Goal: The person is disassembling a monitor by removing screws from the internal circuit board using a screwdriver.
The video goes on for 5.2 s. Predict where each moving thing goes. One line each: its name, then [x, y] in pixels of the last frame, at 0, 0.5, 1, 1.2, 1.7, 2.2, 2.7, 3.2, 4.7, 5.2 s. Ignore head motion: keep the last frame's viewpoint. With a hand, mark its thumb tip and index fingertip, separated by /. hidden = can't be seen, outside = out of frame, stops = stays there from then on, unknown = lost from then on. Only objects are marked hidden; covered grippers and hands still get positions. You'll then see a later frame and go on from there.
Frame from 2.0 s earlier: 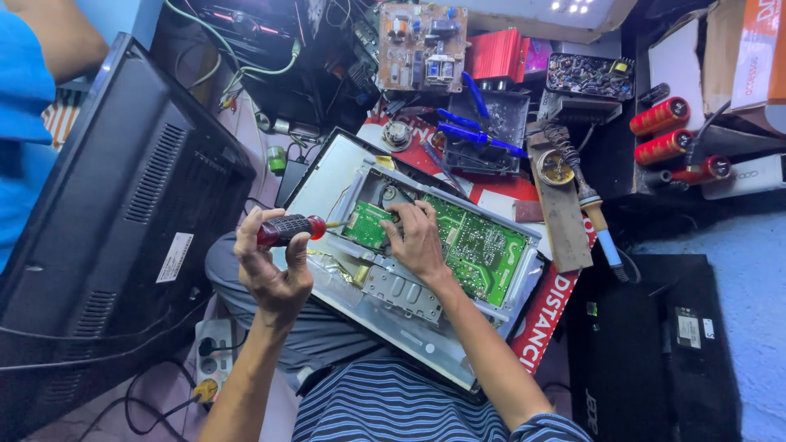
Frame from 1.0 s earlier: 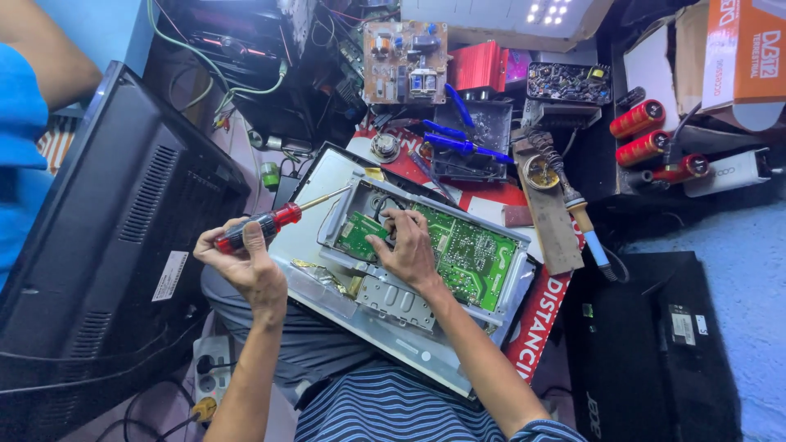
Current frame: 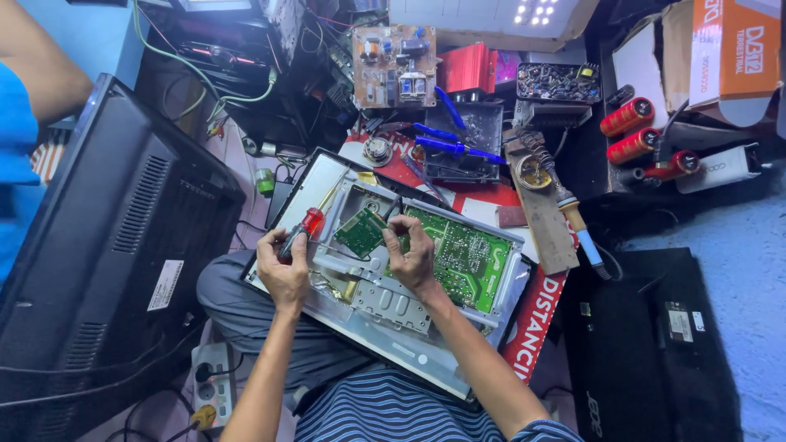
small green circuit board: [362, 232] [354, 250] [378, 208] [381, 195] [384, 176] [384, 176] [384, 176] [384, 176] [381, 240] [383, 238]
left hand: [304, 232]/[284, 231] [313, 234]/[299, 228] [312, 233]/[304, 228] [313, 233]/[305, 229] [313, 232]/[309, 229] [318, 232]/[316, 220] stops
right hand: [386, 228]/[390, 220] [369, 243]/[369, 236] [396, 212]/[396, 212] [397, 202]/[401, 203] [405, 202]/[410, 186] [414, 247]/[414, 235] [427, 270]/[431, 256] [421, 236]/[426, 221] [401, 248]/[396, 257] [404, 245]/[398, 255]

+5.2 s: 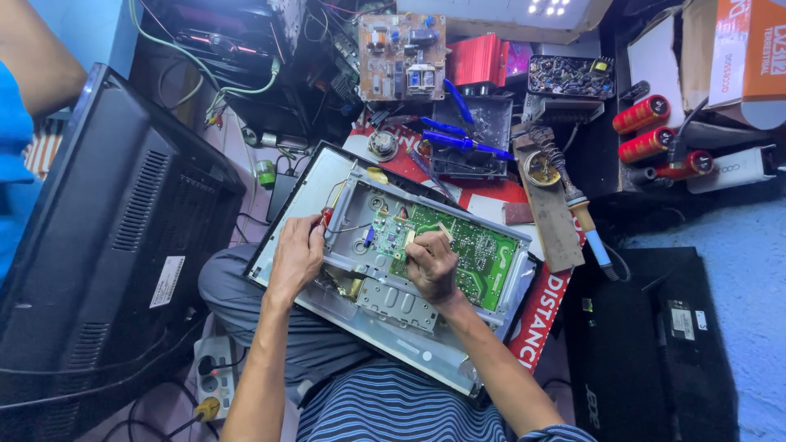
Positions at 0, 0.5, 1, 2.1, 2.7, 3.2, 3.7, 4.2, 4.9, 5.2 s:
small green circuit board: [391, 235] [390, 235] [389, 235] [376, 187] stops
right hand: [412, 242]/[407, 252] [411, 242]/[407, 252] [410, 241]/[407, 253] [397, 172]/[405, 155] [444, 216]/[450, 204] [464, 255]/[480, 231] [439, 292]/[470, 256] [472, 286]/[502, 257] [412, 303]/[424, 271] [412, 305]/[420, 279]

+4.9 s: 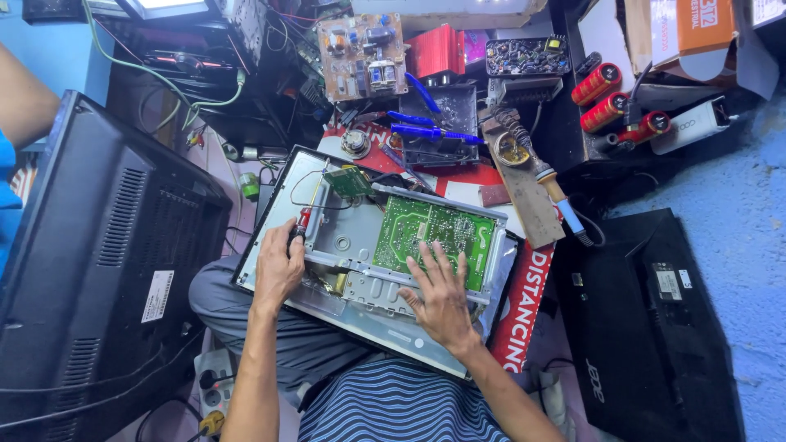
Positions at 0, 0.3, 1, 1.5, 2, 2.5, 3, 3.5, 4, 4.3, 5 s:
red and black screwdriver: [302, 219] [301, 218] [298, 220] [253, 231] [316, 282] [366, 297] [375, 300] [376, 283] [380, 283] [382, 284] [402, 299]
left hand: [300, 238]/[297, 220] [297, 238]/[295, 217] [285, 235]/[292, 219] [239, 241]/[214, 244] [314, 290]/[284, 273] [377, 303]/[348, 282] [392, 306]/[367, 286] [400, 289]/[375, 260] [403, 287]/[378, 262] [405, 289]/[382, 261] [426, 298]/[417, 268]
right hand: [397, 291]/[407, 259] [396, 293]/[402, 267] [395, 294]/[397, 267] [399, 289]/[398, 268] [392, 297]/[402, 268] [400, 284]/[403, 260] [397, 273]/[391, 266] [416, 266]/[402, 257] [413, 271]/[401, 258] [405, 273]/[397, 265] [404, 278]/[404, 272]

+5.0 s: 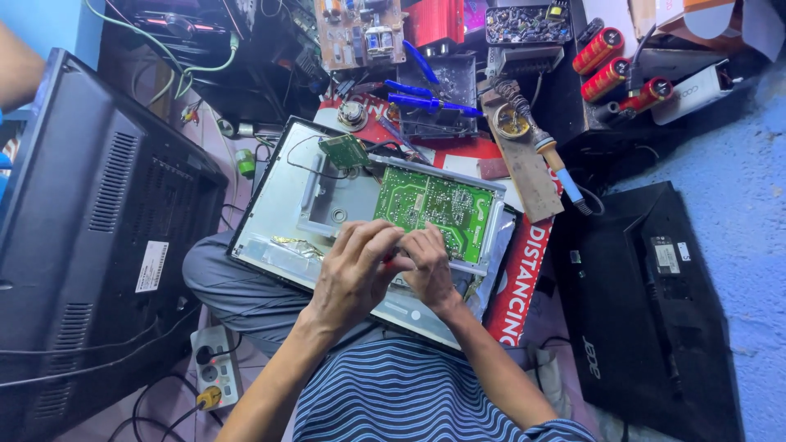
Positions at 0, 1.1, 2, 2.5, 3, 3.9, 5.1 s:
red and black screwdriver: [388, 258] hidden [351, 264] [356, 263] [364, 262] [391, 239] hidden
left hand: [413, 258]/[404, 227] [402, 249]/[418, 217] [365, 276]/[344, 257] [369, 273]/[346, 258] [376, 275]/[356, 260] [398, 242]/[410, 210] [407, 239]/[422, 224]

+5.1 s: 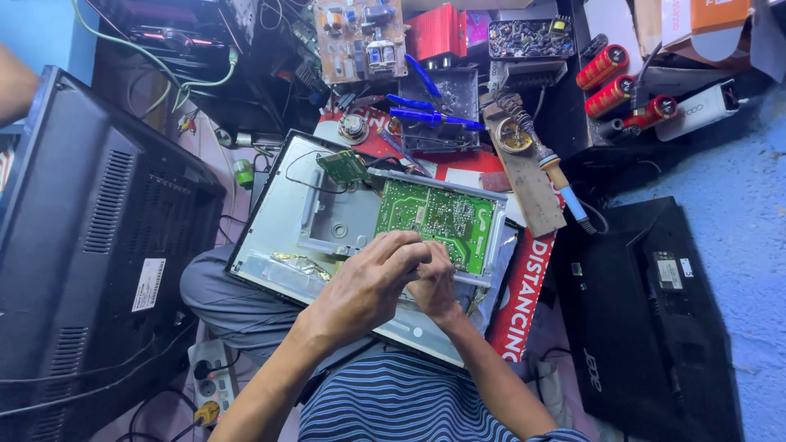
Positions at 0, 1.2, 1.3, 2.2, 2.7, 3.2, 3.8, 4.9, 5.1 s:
red and black screwdriver: hidden hidden hidden hidden [412, 267] [408, 255] [398, 259] stops
left hand: [418, 266]/[433, 250] [419, 261]/[437, 226] [418, 261]/[430, 235] [419, 264]/[424, 235] [424, 270]/[424, 236] [408, 265]/[420, 230] [420, 275]/[409, 222] [414, 272]/[413, 231] [399, 269]/[414, 238]

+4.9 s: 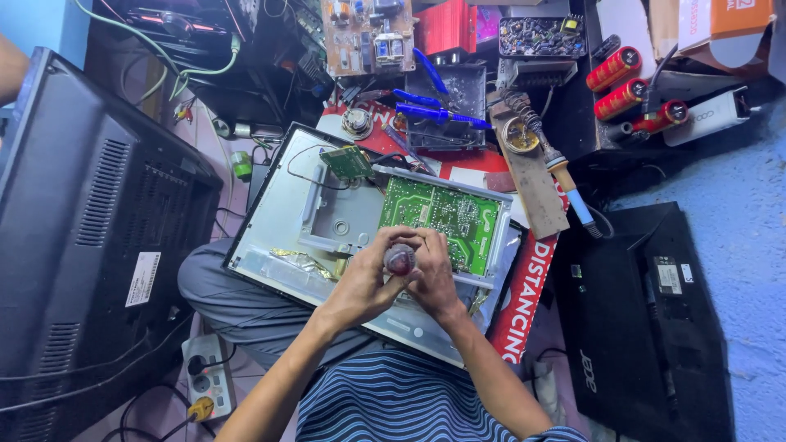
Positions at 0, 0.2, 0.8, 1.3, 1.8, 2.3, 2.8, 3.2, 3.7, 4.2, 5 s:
red and black screwdriver: [399, 259] [404, 257] [394, 251] [388, 246] [403, 249] [364, 237] [354, 230] [338, 227] [320, 233] [337, 222] [348, 227]
left hand: [416, 273]/[416, 232] [401, 270]/[417, 238] [408, 258]/[409, 249] [412, 257]/[402, 251] [404, 259]/[404, 263] [387, 239]/[394, 240] [392, 240]/[395, 238] [383, 234]/[385, 234] [362, 218]/[364, 218] [361, 210]/[361, 212] [365, 217]/[365, 209]
right hand: [399, 266]/[402, 250] [407, 265]/[405, 251] [388, 265]/[404, 251] [387, 262]/[405, 253] [392, 265]/[402, 251] [397, 245]/[407, 245] [393, 249]/[398, 238] [398, 245]/[397, 241] [404, 240]/[402, 232] [412, 183]/[411, 175] [393, 113]/[385, 101]

